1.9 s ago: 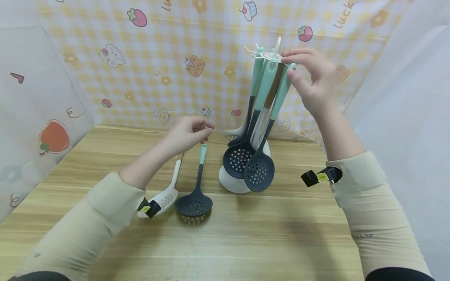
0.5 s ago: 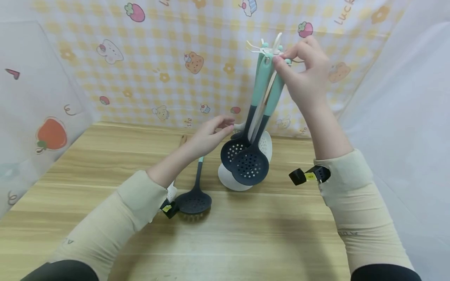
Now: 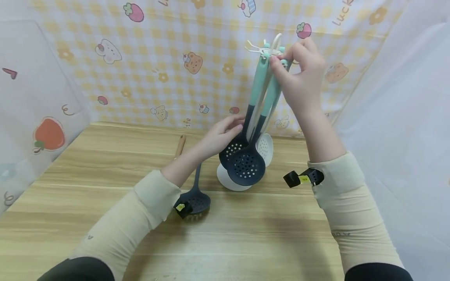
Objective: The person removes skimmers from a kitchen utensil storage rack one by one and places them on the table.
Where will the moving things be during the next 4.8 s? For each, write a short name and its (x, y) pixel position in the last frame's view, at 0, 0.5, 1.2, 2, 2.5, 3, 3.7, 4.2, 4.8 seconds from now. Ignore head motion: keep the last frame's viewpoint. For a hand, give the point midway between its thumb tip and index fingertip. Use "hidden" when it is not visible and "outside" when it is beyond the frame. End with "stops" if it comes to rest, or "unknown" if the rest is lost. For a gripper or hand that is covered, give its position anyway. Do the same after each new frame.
dark skimmer with mint handle: (244, 131) (243, 131) (235, 130) (225, 125) (217, 123) (212, 124) (206, 127) (186, 130) (166, 136)
left hand: (242, 121) (241, 125) (235, 129) (225, 123) (217, 121) (213, 122) (207, 123) (188, 123) (165, 129)

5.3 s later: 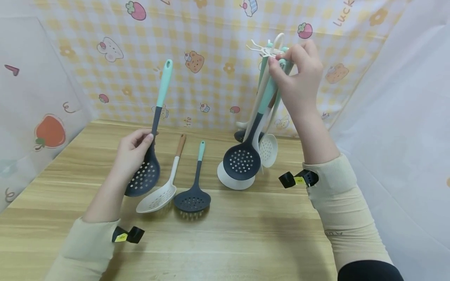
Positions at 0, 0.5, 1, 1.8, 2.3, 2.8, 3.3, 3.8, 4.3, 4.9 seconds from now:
dark skimmer with mint handle: (152, 141) (142, 150) (139, 158) (143, 166) (142, 167) (143, 167) (144, 166) (145, 168) (144, 171) (144, 172)
left hand: (150, 134) (140, 141) (136, 152) (142, 166) (142, 166) (142, 166) (141, 166) (143, 168) (143, 171) (143, 173)

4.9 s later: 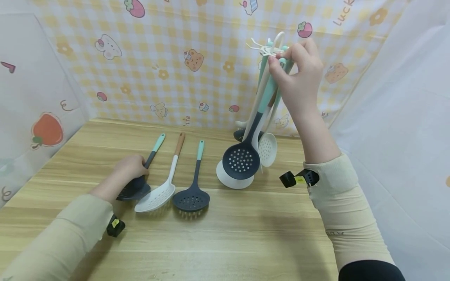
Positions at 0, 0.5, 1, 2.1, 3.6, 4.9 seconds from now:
left hand: (142, 172) (142, 173) (142, 172) (140, 150) (163, 132) (199, 135)

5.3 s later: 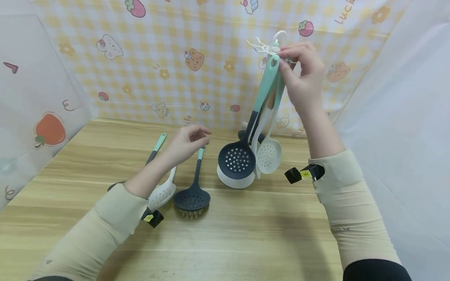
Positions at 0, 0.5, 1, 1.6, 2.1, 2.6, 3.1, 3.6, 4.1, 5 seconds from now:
dark skimmer with mint handle: (247, 134) (247, 134) (247, 134) (247, 134) (241, 132) (241, 137) (238, 139) (236, 141) (228, 140) (212, 144)
left hand: (207, 136) (213, 137) (219, 135) (231, 127) (236, 129) (237, 137) (235, 139) (232, 139) (224, 139) (207, 143)
right hand: (278, 56) (278, 54) (275, 55) (271, 52) stops

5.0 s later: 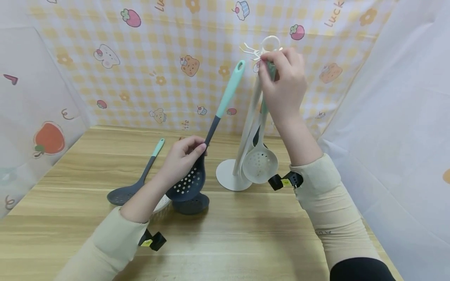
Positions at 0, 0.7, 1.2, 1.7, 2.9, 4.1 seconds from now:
dark skimmer with mint handle: (205, 147) (178, 151) (158, 151) (143, 154) (101, 162) (106, 163)
left hand: (203, 146) (177, 147) (156, 147) (141, 149) (98, 159) (102, 164)

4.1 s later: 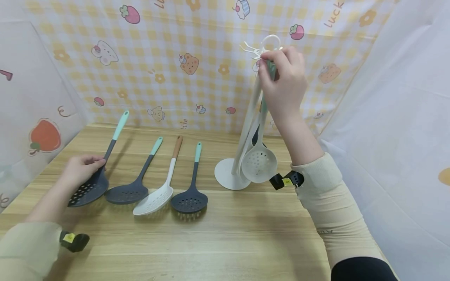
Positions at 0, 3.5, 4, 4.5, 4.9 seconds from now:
dark skimmer with mint handle: (104, 162) hidden (104, 175) stops

